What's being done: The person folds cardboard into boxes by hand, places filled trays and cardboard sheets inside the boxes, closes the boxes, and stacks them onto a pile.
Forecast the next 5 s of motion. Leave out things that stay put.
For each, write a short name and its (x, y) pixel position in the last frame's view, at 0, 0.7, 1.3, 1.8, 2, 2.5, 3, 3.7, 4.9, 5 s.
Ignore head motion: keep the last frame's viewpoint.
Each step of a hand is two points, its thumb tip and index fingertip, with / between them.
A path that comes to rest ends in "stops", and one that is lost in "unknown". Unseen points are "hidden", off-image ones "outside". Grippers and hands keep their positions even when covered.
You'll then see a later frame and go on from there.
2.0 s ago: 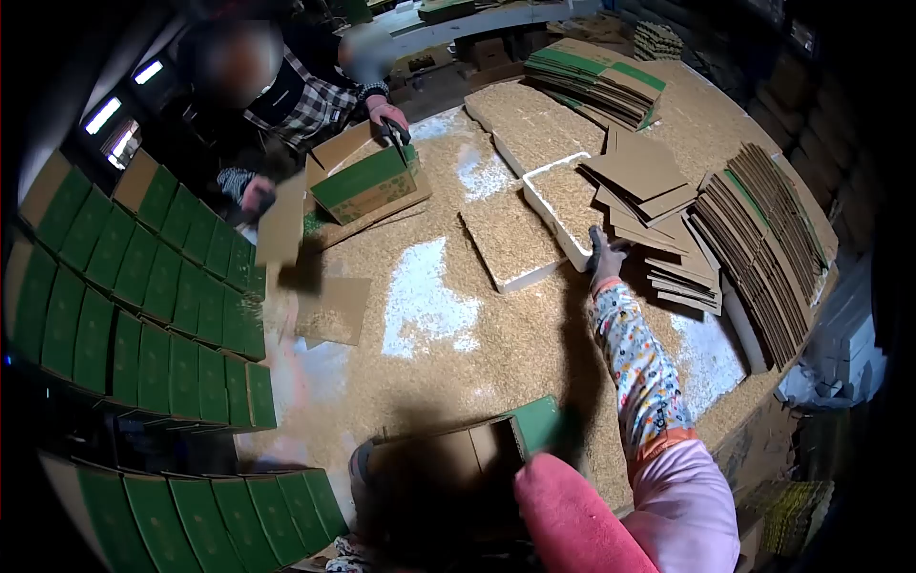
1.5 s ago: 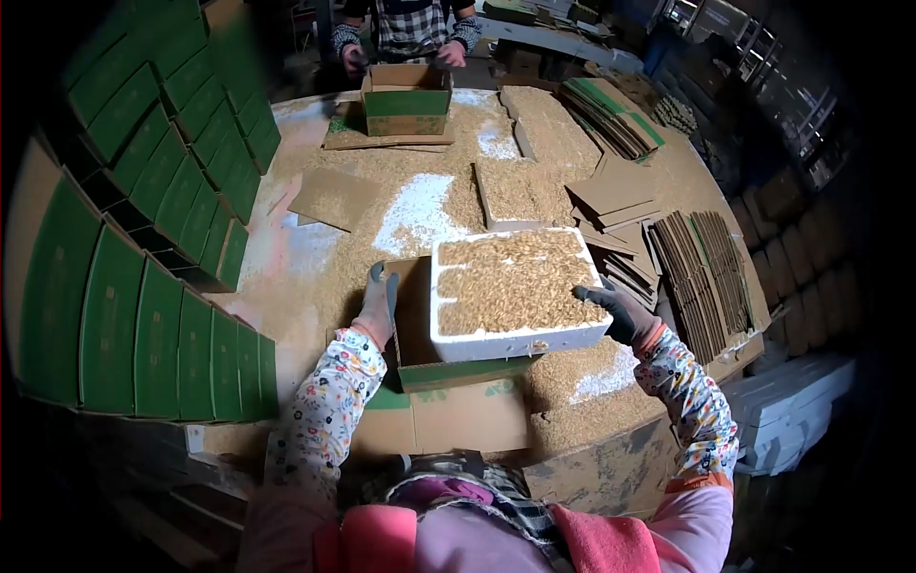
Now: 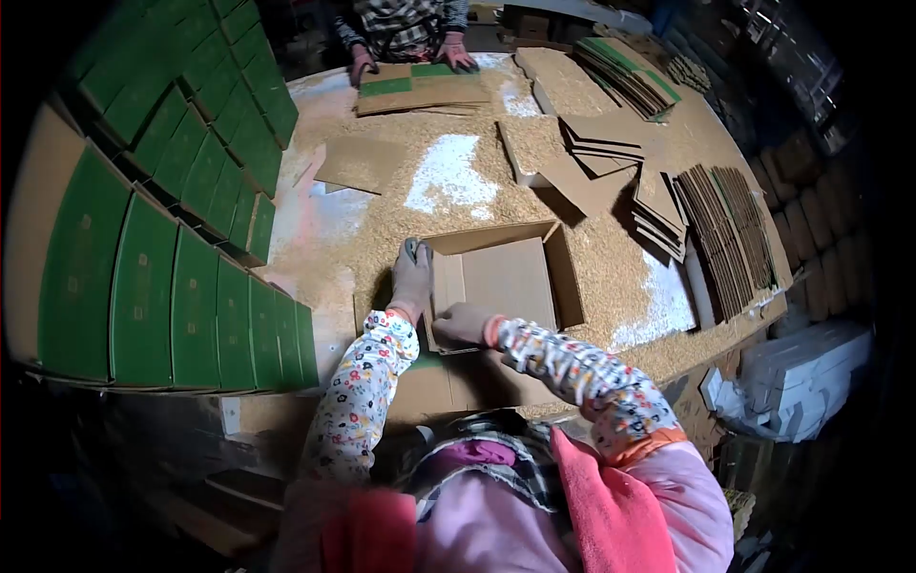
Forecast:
green and brown cardboard box: (501, 286) (483, 292) hidden hidden hidden hidden hidden hidden hidden hidden
cardboard liner sheet: (497, 286) (479, 293) hidden hidden hidden hidden hidden hidden hidden hidden
tall stack of green boxes: (165, 301) (165, 301) (165, 301) (165, 301) (171, 313) (135, 244) (148, 247) stops
flattened green and brown carton: (465, 384) (465, 384) (465, 384) (465, 384) (465, 384) (465, 384) (465, 384) (363, 259) (592, 321) (603, 319)
left hand: (423, 244)/(412, 240) (446, 291)/(432, 292) unknown
right hand: (434, 328)/(444, 324) (534, 284)/(534, 264) unknown

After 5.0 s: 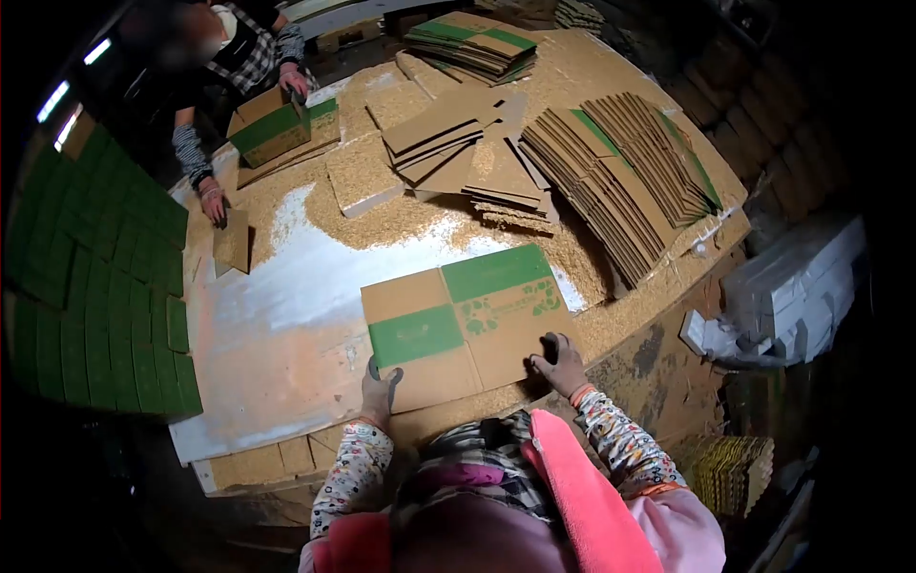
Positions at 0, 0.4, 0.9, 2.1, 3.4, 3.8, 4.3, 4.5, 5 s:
flattened green and brown carton: (465, 327) (491, 317) (559, 273) hidden hidden hidden hidden hidden hidden
bundle of flattened cartons: (594, 193) (594, 193) (598, 190) (483, 331) (509, 334) stops
green and brown cardboard box: hidden hidden hidden (483, 320) (495, 288) (509, 276) (481, 289) stops
white foam tray of husks: hidden hidden hidden (605, 230) (605, 230) (605, 230) (607, 245) (613, 247) (562, 210)
left hand: (397, 372)/(389, 353) (431, 351)/(399, 331) (549, 125)/(509, 126) (408, 391)/(391, 380) (442, 291)/(387, 271) (436, 360)/(435, 320) (410, 274)/(400, 243) (405, 275)/(395, 243) (407, 235)/(414, 229)
right hand: (533, 360)/(550, 336) (612, 289)/(626, 275) (661, 245)/(674, 225) (579, 299)/(595, 274) (561, 311)/(540, 246) (573, 226)/(560, 210) (646, 262)/(651, 273) (651, 260)/(647, 263) (633, 218)/(615, 194)

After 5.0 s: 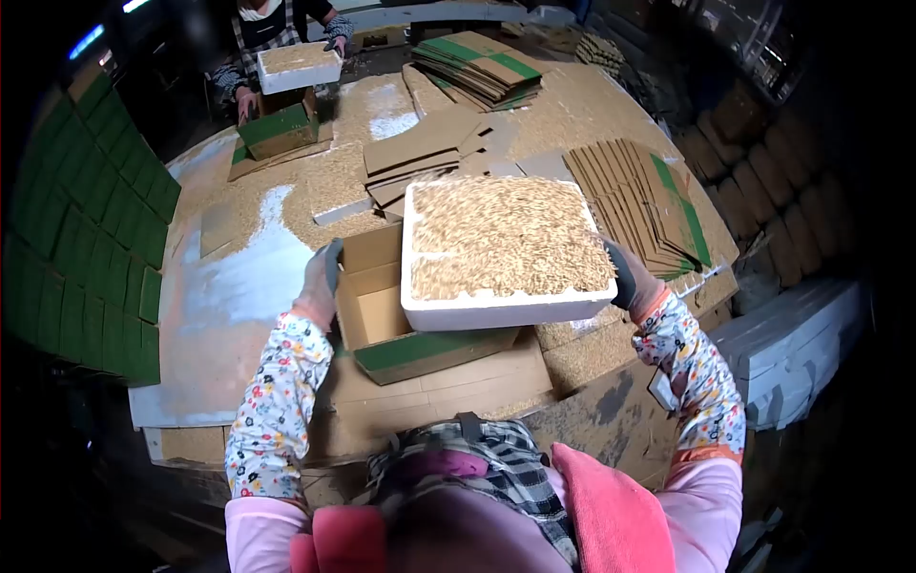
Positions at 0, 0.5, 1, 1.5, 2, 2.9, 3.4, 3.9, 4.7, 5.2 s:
green and brown cardboard box: (415, 315) (427, 288) (414, 297) (428, 285) (424, 294) (220, 339) stops
white foam tray of husks: (508, 251) (418, 299) (418, 299) hidden hidden hidden hidden hidden hidden hidden
cardboard liner sheet: (537, 168) (537, 168) (546, 176) (428, 285) (423, 297) (202, 349) stops
green and brown cardboard box: (444, 384) (444, 384) (444, 384) (444, 384) (444, 384) (435, 322) (476, 296) (481, 276) (450, 286) (458, 293)
left hand: (346, 254)/(356, 249) (344, 258)/(341, 251) (345, 251)/(339, 242) (407, 346)/(403, 305) (381, 320)/(365, 308) (360, 372)/(332, 346) (325, 364)/(312, 329) (303, 221)/(300, 242) (382, 289)/(351, 255) (375, 366)/(370, 326)
right hand: (577, 270)/(563, 242) (513, 235)/(522, 199) (553, 200)/(557, 197) (448, 319)/(441, 284) (473, 282)/(484, 266) (316, 327)/(334, 287) (601, 269)/(602, 252) (571, 211)/(593, 206) (480, 228)/(485, 214) (561, 210)/(524, 223)

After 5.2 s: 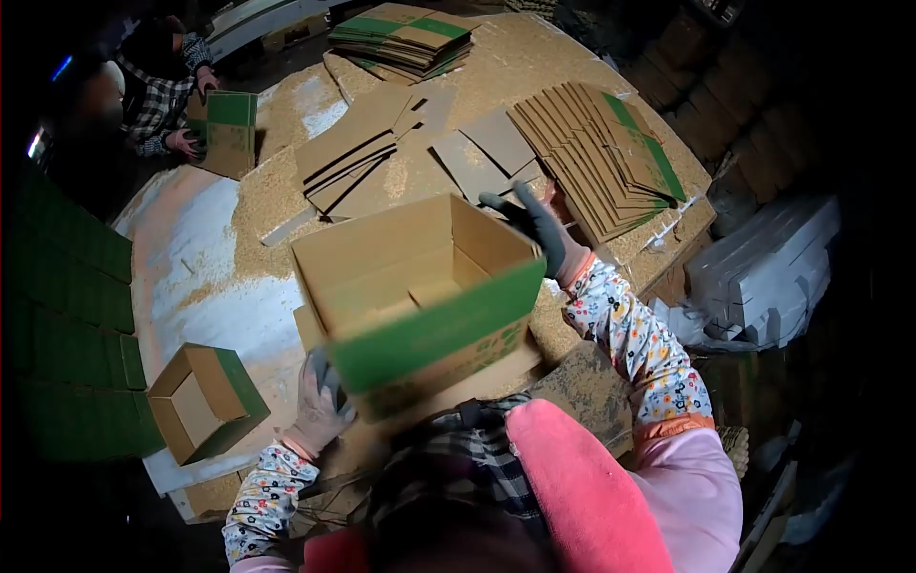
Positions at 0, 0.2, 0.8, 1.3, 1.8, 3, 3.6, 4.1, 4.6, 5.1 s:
green and brown cardboard box: (418, 301) (380, 330) (375, 331) (379, 313) (407, 297) (373, 299) (382, 288) (374, 299) (206, 349) (176, 408)
white foam tray of husks: hidden hidden (497, 198) (497, 136) (421, 218) (377, 303) hidden hidden hidden hidden
cardboard liner sheet: (467, 165) (467, 165) (467, 165) hidden hidden (550, 146) (370, 307) (368, 301) (183, 391) (164, 423)
green and brown cardboard box: (458, 390) (458, 390) (458, 390) (458, 390) (458, 390) (458, 390) (458, 390) (458, 390) (458, 390) (361, 347)
left hand: (354, 394)/(335, 359) (294, 312)/(267, 289) (298, 303)/(279, 280) (280, 291)/(275, 284) (284, 237)/(301, 223) (293, 274)/(286, 273) (386, 337)/(370, 320) (337, 320)/(325, 318) (185, 469)/(191, 454) (287, 434)/(275, 426)
right hand: (514, 188)/(474, 207) (445, 272)/(452, 230) (518, 195)/(542, 199) (552, 156)/(525, 153) (497, 192)/(475, 195) (564, 204)/(568, 183) (412, 312)/(398, 275) (425, 269)/(426, 256) (251, 335)/(254, 331) (307, 367)/(312, 325)

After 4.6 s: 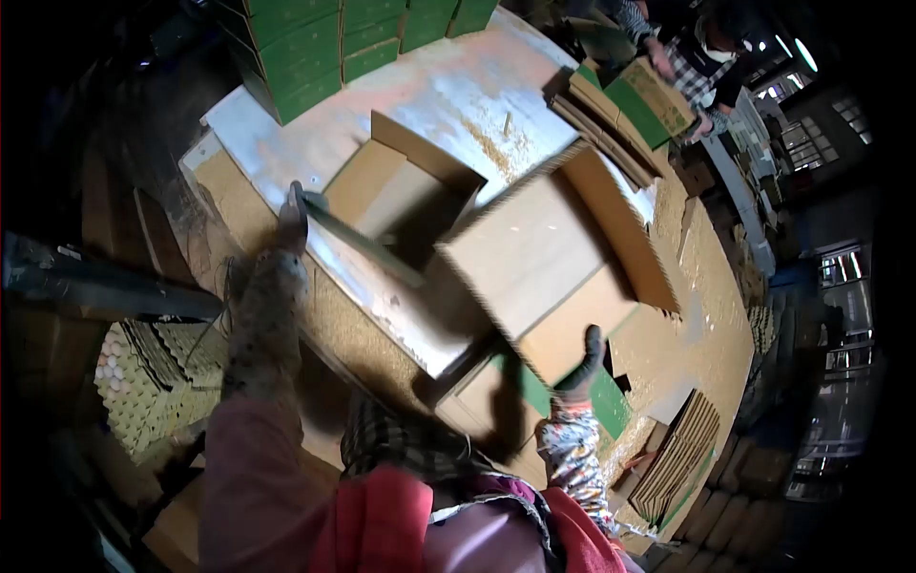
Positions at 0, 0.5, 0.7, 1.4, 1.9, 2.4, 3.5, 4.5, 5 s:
green and brown cardboard box: (394, 198) (406, 226) stops
green and brown cardboard box: (558, 265) (400, 174) stops
cardboard liner sheet: (527, 258) (393, 171) stops
green and brown cardboard box: (527, 394) (578, 396) (558, 412) (666, 459) (638, 458) (630, 438) (568, 397) (600, 406) (588, 405)
white foam tray of husks: hidden hidden hidden hidden hidden hidden (634, 478) (595, 400) (594, 409)
cardboard liner sheet: hidden hidden hidden hidden hidden hidden (671, 404) (671, 404) (695, 393)
left hand: (286, 180)/(310, 185) (427, 342)/(421, 316) (493, 414)/(479, 361) (634, 466)/(616, 443) (617, 423)/(624, 358) (536, 422)/(561, 398) (586, 341)/(603, 318) (607, 337)/(610, 323) (609, 356)/(613, 336)
right hand: (592, 328)/(575, 311) (536, 363)/(573, 352) (579, 472)/(594, 479) (686, 436)/(694, 423) (640, 475)/(675, 443) (678, 464)/(669, 442) (624, 509)/(625, 514) (634, 440)/(639, 429) (684, 417)/(682, 414)

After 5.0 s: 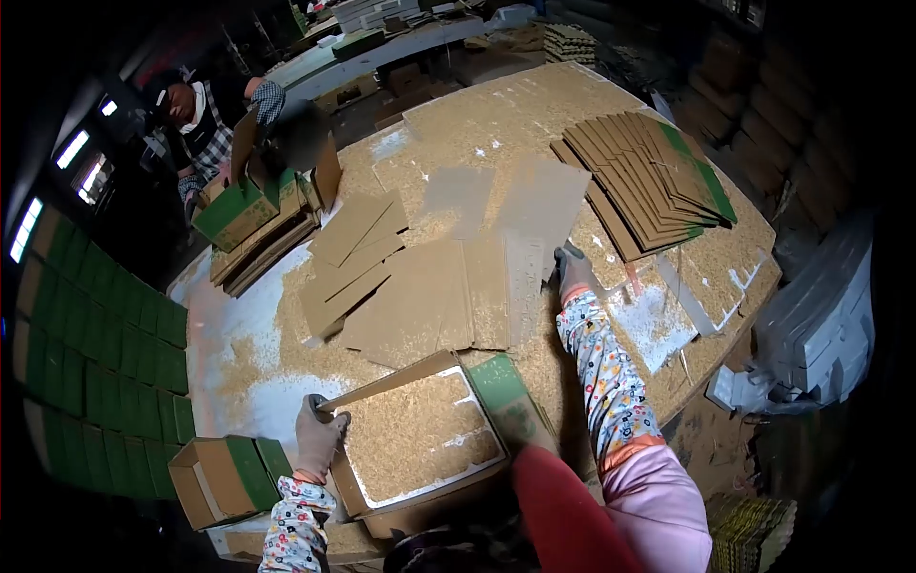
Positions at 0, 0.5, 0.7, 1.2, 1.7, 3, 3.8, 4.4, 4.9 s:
green and brown cardboard box: (218, 481) (218, 481) (218, 481) (218, 481) (229, 481) hidden (245, 477) stops
green and brown cardboard box: (415, 437) (399, 450) (399, 450) (399, 441) (218, 447) hidden (193, 478) stops
cardboard liner sheet: (541, 212) (403, 446) (413, 436) (400, 442) (242, 437) hidden hidden hidden hidden
green and brown cardboard box: (498, 405) (498, 405) (498, 405) (498, 405) (498, 405) (428, 424) (433, 430) (415, 440) (415, 437)
left hand: (346, 417)/(326, 408) (370, 481)/(351, 441) (404, 482)/(393, 447) (362, 452)/(359, 444) (207, 532)/(210, 520) (365, 495)/(346, 485) (367, 490)/(370, 465) (339, 429)/(322, 404) (339, 426)/(323, 400)
right hand: (561, 246)/(557, 245) (458, 489)/(450, 476) (419, 458)/(410, 419) (452, 414)/(458, 399) (246, 457)/(255, 443) (466, 356)/(514, 315) (522, 391)/(480, 398) (588, 287)/(606, 290) (631, 277)/(619, 271)

